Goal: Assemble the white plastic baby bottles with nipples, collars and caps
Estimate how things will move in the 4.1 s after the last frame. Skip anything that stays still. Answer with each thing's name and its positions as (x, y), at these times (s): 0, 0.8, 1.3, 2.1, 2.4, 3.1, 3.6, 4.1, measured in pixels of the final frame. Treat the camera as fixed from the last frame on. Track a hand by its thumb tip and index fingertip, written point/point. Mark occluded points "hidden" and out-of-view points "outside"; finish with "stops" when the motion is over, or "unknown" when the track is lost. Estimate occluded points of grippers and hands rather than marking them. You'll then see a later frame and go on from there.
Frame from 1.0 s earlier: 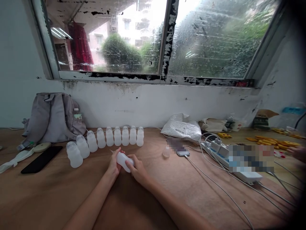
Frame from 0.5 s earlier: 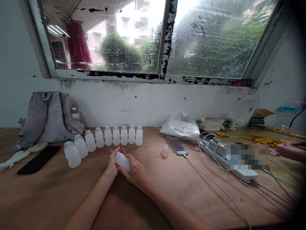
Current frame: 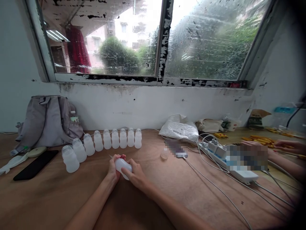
white plastic baby bottle: (123, 167) (123, 158) (125, 158) (132, 159) (132, 159) (134, 161) (133, 164) (135, 164)
clear dome bottle cap: (164, 155) (164, 155) (159, 151) (144, 154) (143, 154) (144, 159) stops
right hand: (123, 168)/(125, 167) (141, 152)/(138, 153) (157, 148)/(157, 145) (144, 147)/(145, 150) (143, 148)/(145, 151) (143, 151)/(141, 155) (144, 154)/(142, 158) (144, 153)/(142, 157)

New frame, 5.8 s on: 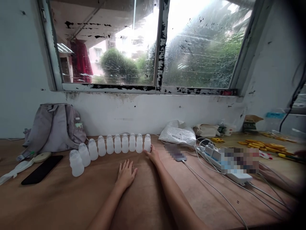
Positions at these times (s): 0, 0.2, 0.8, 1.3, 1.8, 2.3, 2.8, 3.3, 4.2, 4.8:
white plastic baby bottle: (76, 164) (76, 164) (76, 164) (76, 164) (76, 162) (101, 160) (137, 167) (125, 177) (122, 169) (117, 173)
clear dome bottle cap: hidden hidden hidden (73, 154) (74, 153) (107, 151) (148, 167) (159, 151) (150, 155) (150, 155)
white screw collar ring: hidden hidden hidden hidden hidden hidden hidden (133, 166) (128, 161) (126, 155)
clear silicone nipple: hidden hidden hidden hidden hidden hidden hidden (137, 163) (132, 157) (128, 151)
left hand: (136, 169)/(133, 162) (136, 168)/(131, 160) (130, 168)/(122, 162) (84, 165)/(60, 169) (80, 166)/(72, 167) (101, 166)/(98, 161) (137, 164)/(135, 163) (122, 170)/(126, 176) (126, 170)/(124, 170) (116, 165)/(123, 172)
right hand: (145, 150)/(149, 145) (146, 155)/(154, 147) (141, 167)/(145, 160) (142, 167)/(145, 162) (143, 167)/(146, 163) (146, 163)/(146, 163) (150, 157)/(147, 165) (159, 147)/(160, 154) (126, 155)/(125, 159) (126, 155)/(121, 154)

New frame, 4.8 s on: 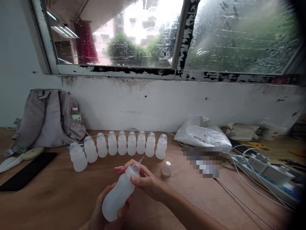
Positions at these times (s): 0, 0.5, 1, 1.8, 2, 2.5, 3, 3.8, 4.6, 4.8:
white plastic baby bottle: (118, 195) (126, 190) (119, 183) (121, 187) (120, 186) (99, 167) (62, 176) stops
white screw collar ring: (132, 173) (137, 174) (130, 167) (133, 172) (136, 170) (146, 170) (146, 177) (137, 175) (135, 177) (127, 170)
clear silicone nipple: (137, 167) (135, 164) (134, 162) (138, 165) (139, 162) (145, 163) (146, 170) (139, 171) (142, 168) (142, 167)
left hand: (117, 182)/(127, 195) (129, 198)/(127, 185) (115, 177)/(124, 183) (118, 180)/(125, 188) (119, 179)/(126, 187) (105, 172)/(100, 165) (71, 177)/(63, 174) (139, 182)/(138, 165) (137, 179)/(134, 174) (129, 171)/(125, 167)
right hand: (132, 177)/(125, 169) (134, 164)/(139, 171) (139, 165)/(135, 158) (139, 160)/(143, 164) (142, 158)/(142, 158) (149, 160)/(148, 161) (147, 170)/(147, 168) (139, 175)/(139, 170) (146, 171)/(142, 168) (143, 169)/(142, 165)

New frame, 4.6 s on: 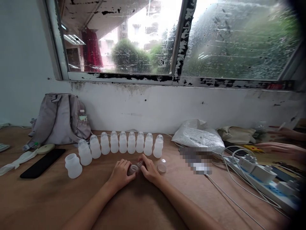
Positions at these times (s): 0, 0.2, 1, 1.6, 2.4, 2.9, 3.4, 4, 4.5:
white plastic baby bottle: (158, 147) (158, 147) (158, 147) (158, 147) (158, 147) (158, 147) (159, 151) (141, 181) (136, 180)
clear dome bottle cap: (159, 139) (159, 139) (159, 139) (159, 139) (159, 139) (159, 139) (160, 143) (148, 157) (148, 155)
clear dome bottle cap: (162, 165) (162, 165) (162, 165) (162, 165) (167, 167) (182, 166) stops
white screw collar ring: (133, 169) (126, 164) (119, 162) hidden hidden hidden (107, 164) stops
left hand: (135, 172)/(133, 168) (128, 166)/(125, 163) (120, 163)/(119, 159) (113, 165)/(119, 156) (108, 164)/(116, 155) (110, 162)/(117, 155) (125, 164)/(129, 157) (139, 172)/(146, 181) (133, 168)/(143, 183)
right hand: (143, 166)/(139, 163) (141, 164)/(140, 161) (141, 166)/(137, 160) (140, 166)/(136, 160) (156, 161)/(153, 159) (166, 153)/(167, 151) (158, 147)/(159, 139) (145, 160)/(143, 156) (150, 163)/(144, 154)

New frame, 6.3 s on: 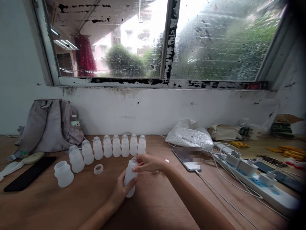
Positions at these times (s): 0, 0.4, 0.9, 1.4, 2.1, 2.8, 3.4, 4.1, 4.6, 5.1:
white plastic baby bottle: (131, 179) (129, 179) (126, 182) (128, 184) (129, 185) (126, 176) (127, 167) (155, 150) stops
white screw collar ring: (133, 164) (131, 161) (129, 163) (133, 166) (135, 167) (134, 156) (143, 176) (143, 176) (143, 176) (133, 176)
clear silicone nipple: (135, 159) (132, 158) (130, 157) (135, 160) (136, 162) (137, 152) (143, 172) (143, 172) (143, 172) (134, 172)
left hand: (136, 179)/(135, 173) (136, 183)/(133, 180) (127, 181)/(135, 183) (130, 186)/(137, 185) (130, 177)/(135, 180) (123, 166)/(134, 175) (130, 172)/(131, 166) (132, 176)/(129, 164) (132, 176)/(128, 165) (137, 182)/(134, 168)
right hand: (135, 172)/(134, 166) (123, 163)/(127, 164) (131, 164)/(128, 159) (134, 153)/(136, 157) (134, 157)/(139, 161) (138, 150)/(137, 150) (137, 167)/(136, 161) (154, 149)/(155, 142) (142, 157)/(144, 155) (137, 175)/(134, 173)

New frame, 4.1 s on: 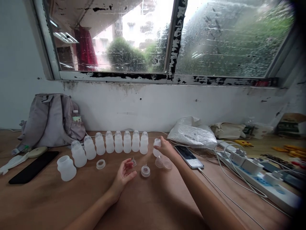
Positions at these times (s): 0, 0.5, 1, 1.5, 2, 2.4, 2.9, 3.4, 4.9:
white plastic baby bottle: (144, 142) (144, 142) (144, 142) (144, 142) (144, 142) (144, 142) (145, 151) hidden (127, 183)
clear dome bottle cap: hidden hidden (144, 135) (144, 135) (144, 135) (144, 135) (147, 139) (153, 183) (152, 160)
white screw collar ring: (145, 172) (145, 172) (135, 172) (127, 169) (113, 165) (113, 164) (112, 165) stops
clear silicone nipple: (145, 168) (145, 168) (136, 168) (139, 163) stops
left hand: (135, 171)/(131, 160) (134, 172)/(130, 160) (139, 178)/(137, 164) (129, 174)/(130, 165) (114, 165)/(116, 158) (114, 163)/(116, 158) (120, 165)/(122, 157) (139, 190)/(140, 179) (135, 172)/(131, 165)
right hand: (156, 145)/(158, 139) (145, 153)/(147, 151) (140, 171)/(137, 169) (141, 166)/(137, 163) (141, 162)/(139, 160) (147, 145)/(144, 138) (145, 143)/(145, 136) (149, 190)/(148, 175) (154, 161)/(151, 155)

